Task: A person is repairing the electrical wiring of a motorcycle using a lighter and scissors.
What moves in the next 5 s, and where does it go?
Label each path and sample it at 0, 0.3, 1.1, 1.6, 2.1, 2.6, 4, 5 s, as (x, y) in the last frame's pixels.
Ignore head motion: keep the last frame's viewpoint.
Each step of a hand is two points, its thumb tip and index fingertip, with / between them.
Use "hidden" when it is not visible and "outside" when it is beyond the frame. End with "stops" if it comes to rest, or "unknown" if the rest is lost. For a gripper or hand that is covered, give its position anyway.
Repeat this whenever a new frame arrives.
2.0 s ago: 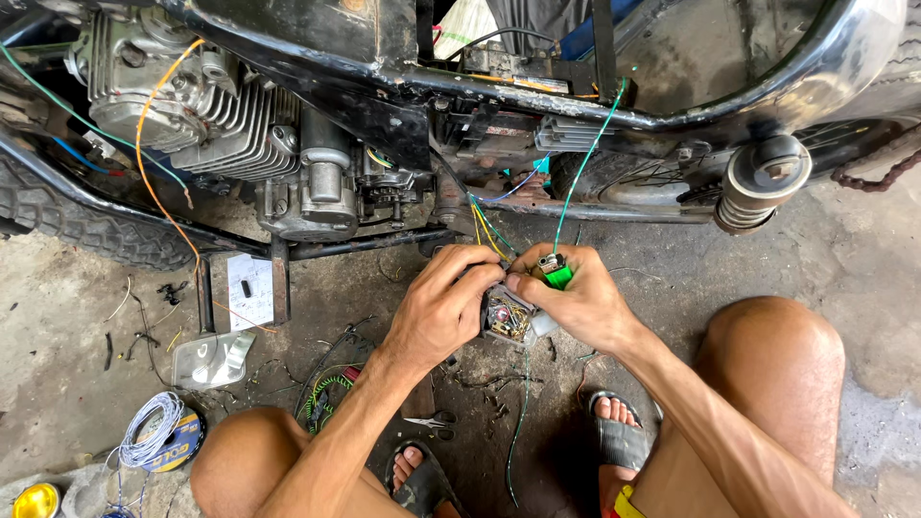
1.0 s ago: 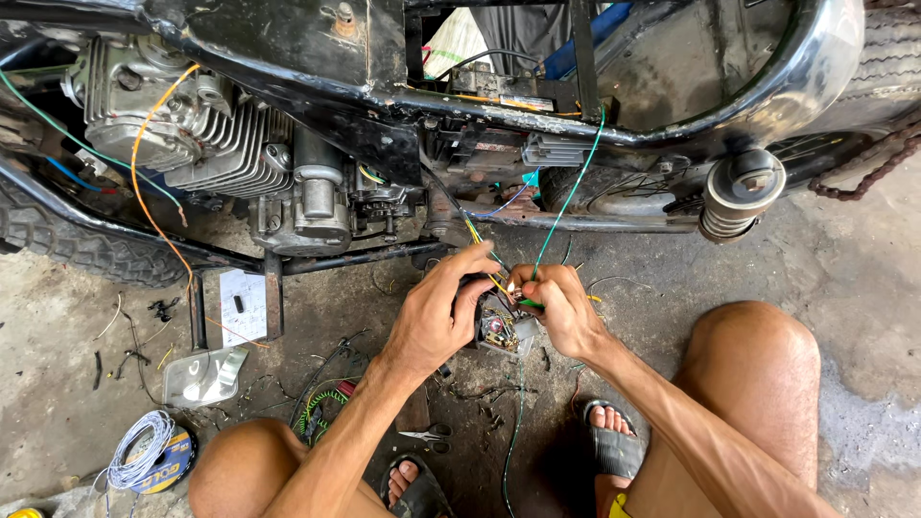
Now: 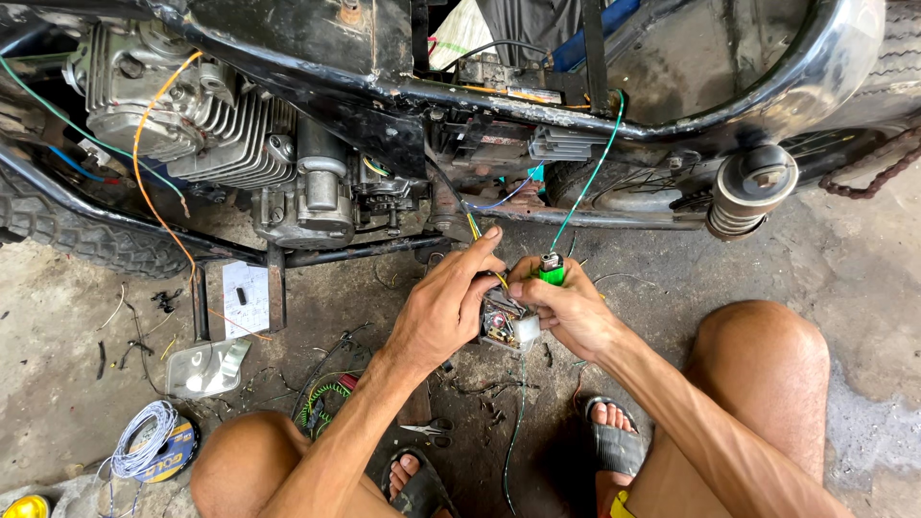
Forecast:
green lighter: (551, 270) (558, 284) (576, 273) (569, 294) (583, 291) (576, 297) (592, 311) (562, 301)
yellow harness wires: (481, 243) (484, 241) (484, 242) (482, 236) (489, 246) (500, 240) (487, 242) (488, 248)
left hand: (493, 278)/(498, 232) (496, 282)/(508, 240) (512, 297)/(522, 288) (519, 287)/(521, 287) (501, 272)/(509, 264) (519, 284)/(517, 263) (507, 280)/(502, 281) (485, 287)/(502, 268)
right hand: (512, 292)/(514, 289) (527, 308)/(523, 306) (565, 287)/(540, 267) (612, 268)/(544, 211) (670, 261)/(546, 205) (660, 265)/(532, 215) (559, 308)/(545, 301) (520, 298)/(514, 291)

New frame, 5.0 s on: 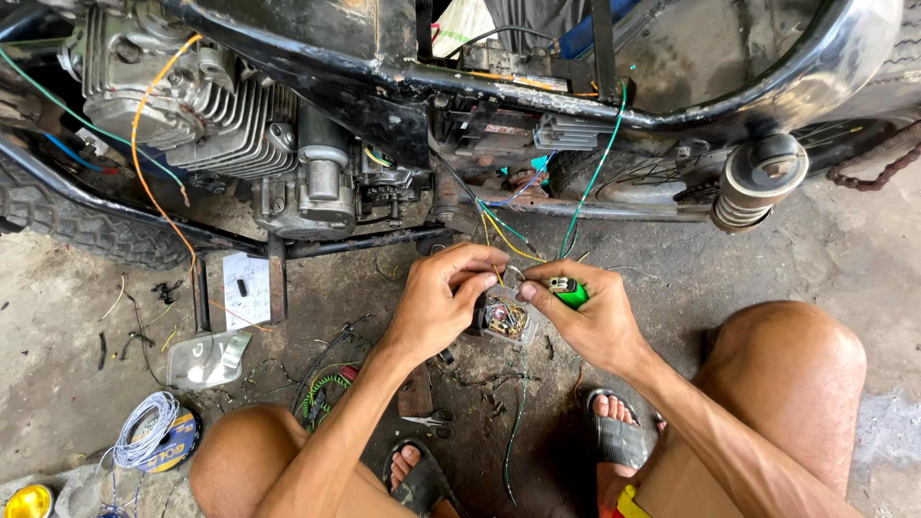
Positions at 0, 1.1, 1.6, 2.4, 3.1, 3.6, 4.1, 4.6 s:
green lighter: (568, 292) (565, 295) (567, 298) (559, 286) (560, 311) (556, 323) (567, 312) (575, 278)
left hand: (490, 278)/(507, 259) (502, 270)/(518, 258) (511, 276)/(518, 277) (512, 283)/(514, 285) (511, 283)/(514, 284) (511, 283)/(512, 282) (515, 282)/(516, 278) (509, 283)/(518, 273)

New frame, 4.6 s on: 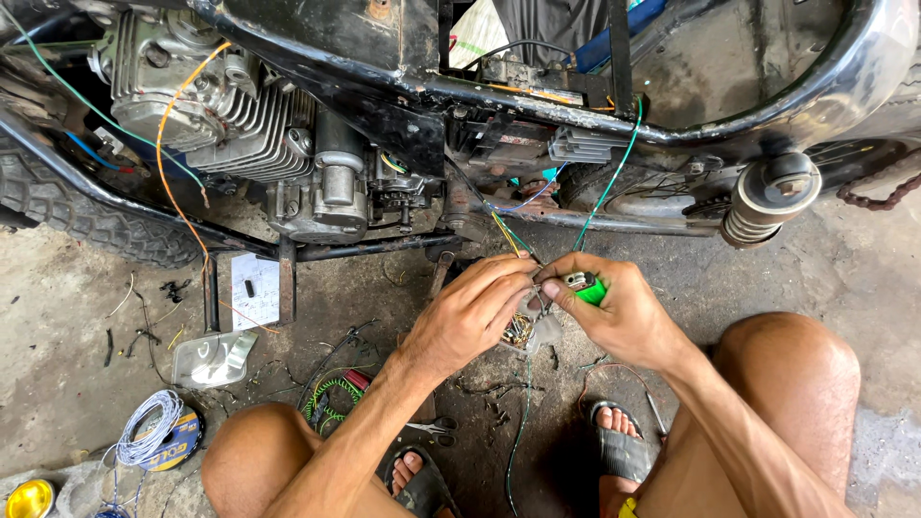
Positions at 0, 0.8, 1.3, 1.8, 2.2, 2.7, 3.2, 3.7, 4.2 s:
green lighter: (587, 288) (565, 314) (558, 321) (573, 289) (572, 306) (552, 296) (563, 293) (558, 286) (569, 301)
yellow harness wires: (508, 237) (516, 255) (510, 255) (514, 259) (510, 264) (507, 263) (511, 262) (507, 255) (506, 253)
white plastic connector with short wires: (545, 329) (539, 333) (532, 334) (533, 334) (535, 337) (536, 341) (540, 338) (525, 332) (531, 331)
left hand: (521, 291)/(531, 281) (519, 286)/(527, 291) (524, 301)/(528, 305) (523, 291)/(527, 295) (529, 315)/(533, 312) (521, 317)/(524, 310) (529, 306)/(533, 303) (520, 293)/(521, 290) (522, 292)/(523, 291)
right hand: (546, 284)/(535, 280) (551, 289)/(546, 287) (541, 296)/(540, 292) (547, 284)/(537, 292) (545, 303)/(537, 304) (533, 298)/(536, 300) (540, 296)/(541, 289) (537, 286)/(546, 303) (539, 303)/(546, 297)

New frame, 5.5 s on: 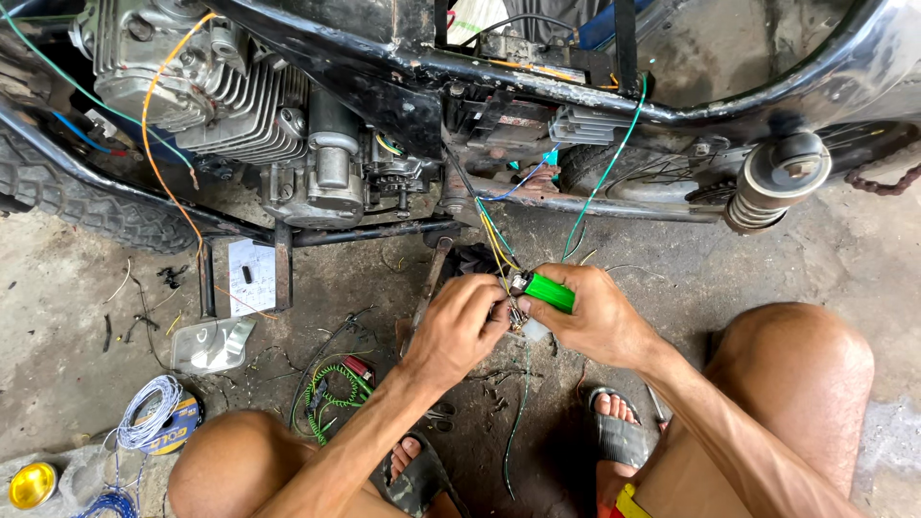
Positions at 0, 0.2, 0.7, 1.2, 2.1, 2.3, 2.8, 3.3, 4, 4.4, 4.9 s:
green lighter: (545, 291) (543, 287) (543, 283) (552, 276) (553, 276) (558, 278) (559, 278) (564, 280) (568, 277) (570, 267) (572, 277)
white plastic connector with short wires: (535, 329) (535, 330) (525, 325) (549, 325) (549, 325) (549, 324) (549, 324) (551, 320) (547, 315) stops
left hand: (503, 302)/(506, 301) (509, 303)/(508, 297) (504, 279)/(508, 297) (518, 293)/(514, 296) (522, 294)/(525, 287) (519, 293)/(522, 284) (518, 286)/(515, 294) (522, 292)/(521, 297) (522, 287)/(525, 289) (529, 293)/(534, 286) (526, 285)/(525, 288)
right hand: (528, 300)/(530, 303) (524, 300)/(528, 304) (523, 292)/(521, 289) (534, 290)/(540, 297) (540, 287)/(544, 294) (540, 289)/(545, 293) (536, 287)/(539, 291) (538, 296)/(540, 296) (542, 287)/(541, 293) (547, 283)/(545, 297) (541, 280)/(542, 288)

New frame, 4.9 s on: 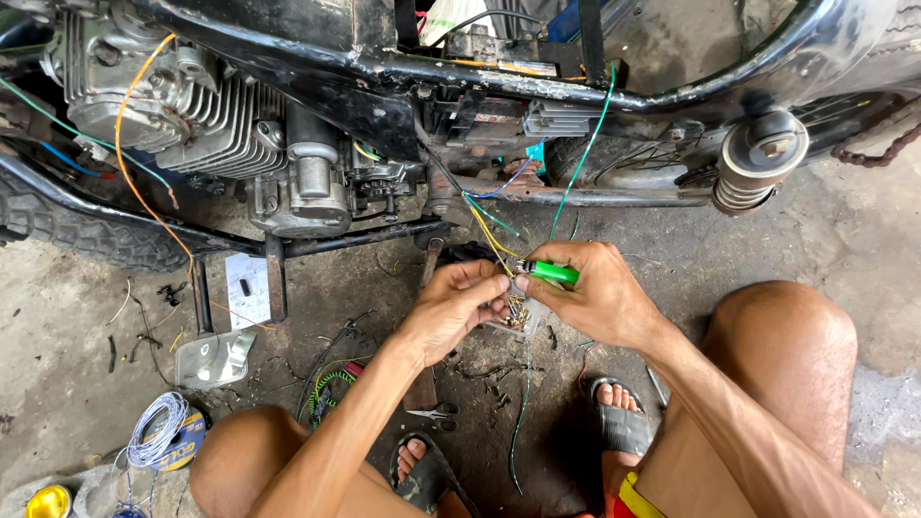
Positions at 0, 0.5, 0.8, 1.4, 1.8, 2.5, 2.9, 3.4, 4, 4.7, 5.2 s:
white plastic connector with short wires: (537, 309) (535, 313) (529, 314) (527, 319) (527, 318) (518, 324) (518, 320) (518, 317) (531, 319) (530, 297) hidden
left hand: (510, 283)/(510, 286) (507, 287)/(509, 288) (514, 285)/(514, 282) (505, 293)/(511, 285) (505, 294)/(518, 286) (504, 272)/(505, 275) (505, 284)/(505, 281) (496, 276)/(503, 277) (510, 285)/(514, 276) (507, 264)/(518, 270) (505, 263)/(512, 266)
right hand: (522, 277)/(524, 285) (528, 289)/(542, 298) (523, 285)/(532, 295) (524, 296)/(539, 303) (526, 293)/(530, 291) (508, 300)/(514, 298) (511, 297)/(523, 302) (513, 291)/(528, 302) (529, 289)/(530, 294) (530, 278)/(529, 280) (522, 272)/(522, 272)

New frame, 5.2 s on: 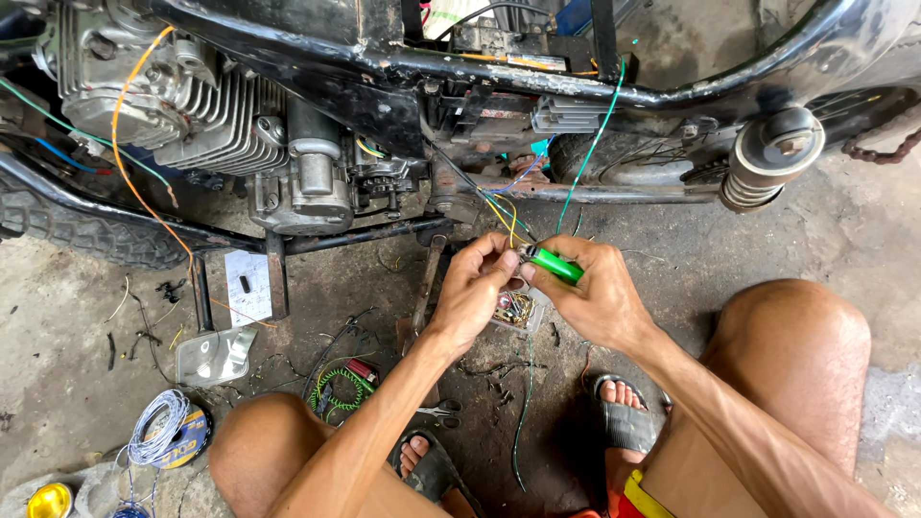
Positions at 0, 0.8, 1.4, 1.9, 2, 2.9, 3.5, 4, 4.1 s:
green lighter: (554, 263) (568, 257) (561, 260) (565, 257) (562, 255) (576, 250) (588, 263) (563, 284) (563, 285)
yellow harness wires: (505, 222) (509, 220) (510, 221) (507, 214) (505, 214) (511, 218) (485, 246) stops
white plastic connector with short wires: hidden hidden hidden hidden hidden (519, 277) (497, 319) stops
left hand: (512, 260)/(519, 263) (516, 242)/(531, 257) (519, 245)/(521, 258) (521, 251)/(518, 230) (520, 246)/(509, 225) (526, 259)/(519, 223) (489, 294)/(475, 255) (489, 289)/(481, 258) (502, 297)/(488, 260)
right hand: (529, 269)/(529, 269) (548, 262)/(548, 263) (531, 264)/(533, 247) (540, 267)/(536, 264) (541, 265)/(540, 269) (558, 262)/(560, 267) (560, 272)/(559, 275) (526, 300)/(527, 296) (527, 302)/(529, 296)

